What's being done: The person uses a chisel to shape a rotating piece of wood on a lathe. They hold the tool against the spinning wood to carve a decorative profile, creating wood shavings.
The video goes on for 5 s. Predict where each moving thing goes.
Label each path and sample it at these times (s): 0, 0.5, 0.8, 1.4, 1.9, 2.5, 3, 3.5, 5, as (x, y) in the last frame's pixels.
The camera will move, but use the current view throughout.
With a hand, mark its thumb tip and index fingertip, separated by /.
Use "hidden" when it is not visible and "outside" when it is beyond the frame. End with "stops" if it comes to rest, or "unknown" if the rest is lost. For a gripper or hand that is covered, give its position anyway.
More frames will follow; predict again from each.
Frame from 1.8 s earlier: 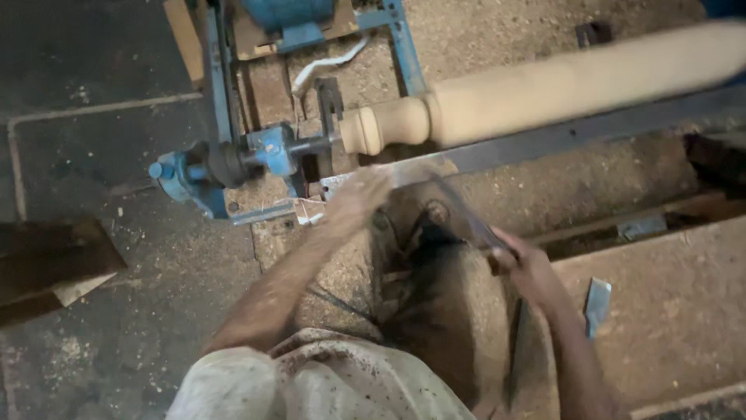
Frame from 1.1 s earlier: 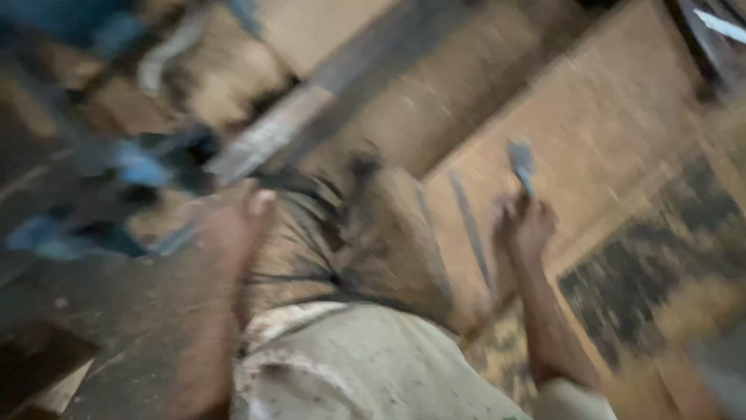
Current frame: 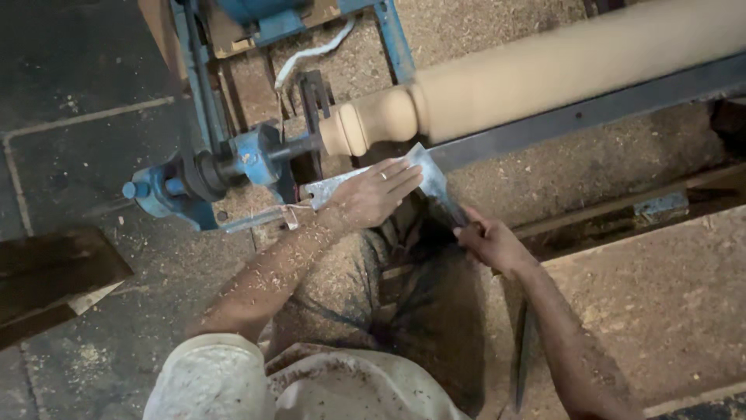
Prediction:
wide flat chisel with wooden handle: (445, 201) (443, 191) (431, 190) (407, 199) (391, 200) (390, 209) (445, 185) (428, 193) (406, 202)
left hand: (395, 200)/(419, 172) (399, 201)/(416, 167) (399, 196)/(407, 166) (398, 188)/(398, 165) (391, 178)/(389, 164) (386, 180)/(383, 150) (403, 204)/(415, 166) (402, 194)/(406, 165) (385, 198)/(390, 170)
right hand: (457, 231)/(457, 207) (451, 230)/(450, 199) (434, 239)/(438, 196) (397, 240)/(414, 208) (371, 238)/(393, 205) (398, 232)/(392, 215) (470, 204)/(462, 194) (442, 227)/(441, 207) (415, 237)/(420, 213)

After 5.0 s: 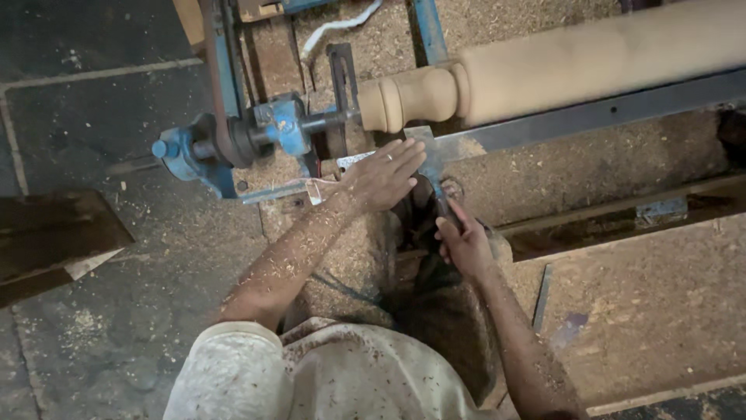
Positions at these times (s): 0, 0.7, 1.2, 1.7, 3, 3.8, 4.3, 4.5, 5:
wide flat chisel with wooden handle: (437, 187) (429, 206) (449, 177) (444, 177) (416, 193) (409, 197) (392, 198) (394, 200) (385, 200)
left hand: (412, 182)/(420, 153) (397, 191)/(409, 161) (391, 194)/(410, 165) (396, 193)/(410, 164) (400, 174)/(398, 158) (411, 179)/(411, 163) (403, 174)/(401, 163) (403, 175)/(403, 165) (396, 176)/(394, 167)
right hand: (439, 224)/(444, 199) (432, 240)/(447, 216) (473, 212)/(475, 201) (473, 211)/(470, 184) (421, 240)/(432, 218) (396, 231)/(406, 210) (361, 236)/(374, 219) (361, 236)/(373, 221) (353, 236)/(363, 228)

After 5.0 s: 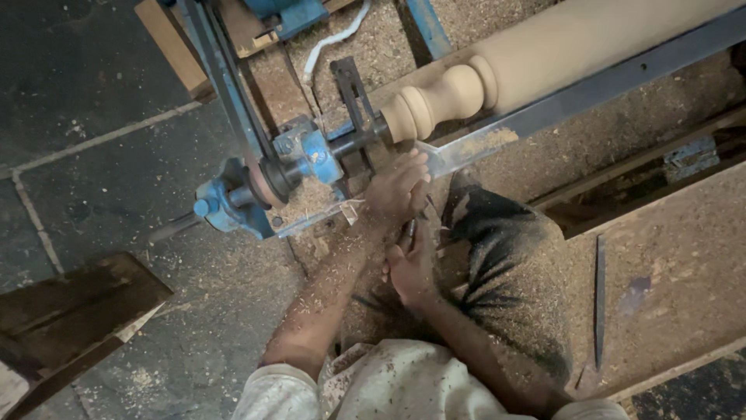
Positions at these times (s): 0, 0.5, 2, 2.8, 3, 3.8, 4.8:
wide flat chisel with wooden handle: (417, 203) (417, 202) (445, 194) (435, 199) (425, 200) (412, 202) (412, 203)
left hand: (427, 177)/(424, 168) (429, 174)/(426, 169) (423, 199)/(427, 166) (424, 183)/(419, 159) (421, 178)/(416, 157) (417, 171)/(416, 156) (391, 196)/(401, 169)
right hand: (391, 245)/(400, 235) (390, 244)/(395, 228) (450, 241)/(447, 216) (430, 248)/(431, 217) (416, 249)/(419, 223) (383, 244)/(393, 229) (409, 245)/(429, 216)

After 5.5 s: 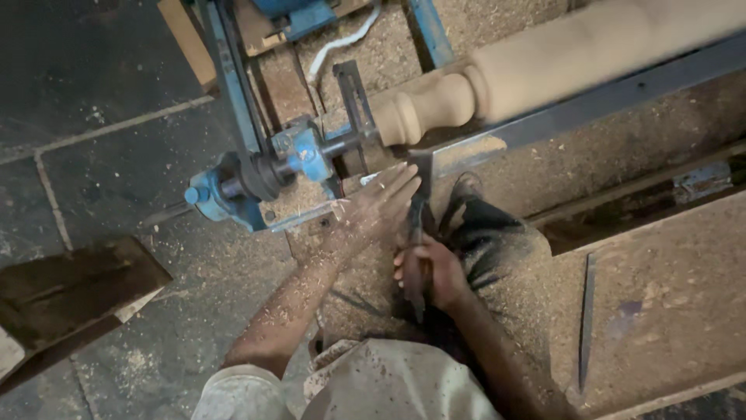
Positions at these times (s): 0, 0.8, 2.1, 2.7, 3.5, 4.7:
wide flat chisel with wooden handle: (417, 212) (390, 205) (424, 201) (525, 224) (639, 302) (639, 302)
narrow steel chisel with pointed tang: (586, 321) (586, 321) (586, 321) (586, 321) (581, 318) (563, 270)
left hand: (403, 202)/(414, 178) (398, 181)/(402, 175) (398, 212)/(408, 180) (409, 142)/(391, 105) (416, 209)/(385, 170) (396, 224)/(397, 209)
right hand: (417, 249)/(407, 236) (361, 236)/(363, 232) (433, 246)/(428, 232) (530, 263)/(536, 254) (561, 335)/(567, 338) (549, 298)/(550, 291)

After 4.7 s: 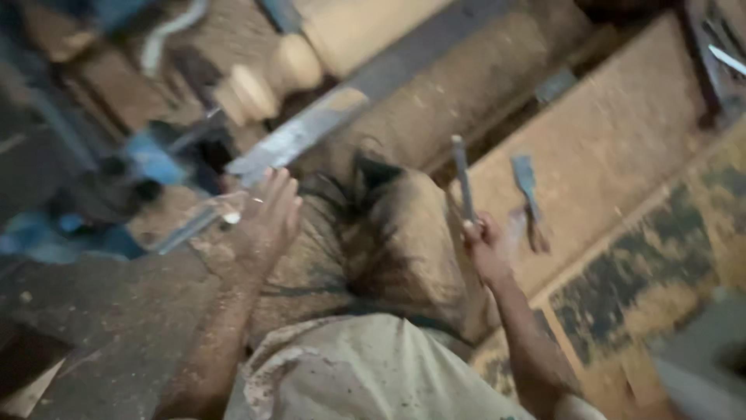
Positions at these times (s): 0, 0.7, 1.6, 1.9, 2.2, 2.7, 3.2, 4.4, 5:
narrow steel chisel with pointed tang: (465, 192) (493, 233) stops
long narrow steel turning chisel: hidden (480, 228) (320, 182) (318, 182) (319, 184) (318, 180) (322, 181) (326, 167) (320, 173)
left hand: (298, 198)/(292, 181) (295, 201)/(288, 181) (294, 170)/(301, 139) (292, 171)/(298, 135) (294, 166)/(300, 134) (290, 165)/(294, 134) (292, 164)/(294, 135) (292, 160)/(285, 128) (289, 161)/(284, 128)
right hand: (466, 224)/(465, 218) (481, 259)/(479, 259) (340, 222)/(334, 197) (339, 219)/(335, 195) (337, 223)/(335, 198) (338, 220)/(335, 193) (343, 215)/(340, 190) (355, 191)/(344, 168) (345, 205)/(337, 180)

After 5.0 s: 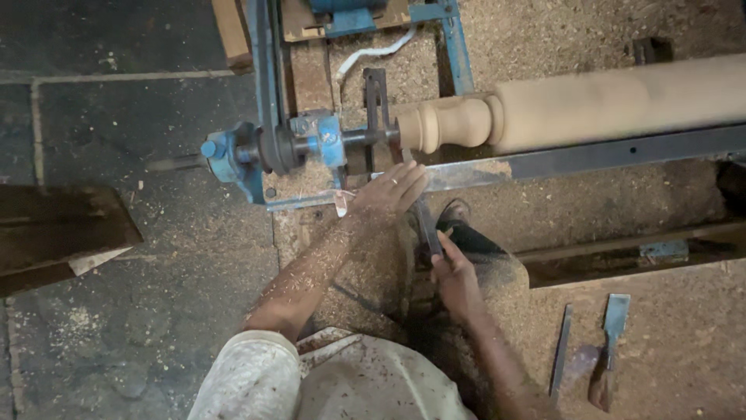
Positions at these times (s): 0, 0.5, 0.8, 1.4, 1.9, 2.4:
long narrow steel turning chisel: (427, 222) (427, 222) (430, 220) (504, 268) (510, 342) (510, 342)
purple sandpaper piece: (582, 362) (582, 362) (582, 362) (582, 362) (582, 362) (564, 346)
left hand: (409, 200)/(423, 173) (410, 199)/(423, 176) (412, 198)/(421, 175) (411, 213)/(415, 177) (371, 257)/(360, 251) (365, 257)/(358, 237)
right hand: (434, 259)/(436, 234) (434, 258)/(436, 233) (441, 255)/(441, 229) (503, 310)/(511, 292) (523, 375)/(520, 376) (533, 358)/(535, 356)

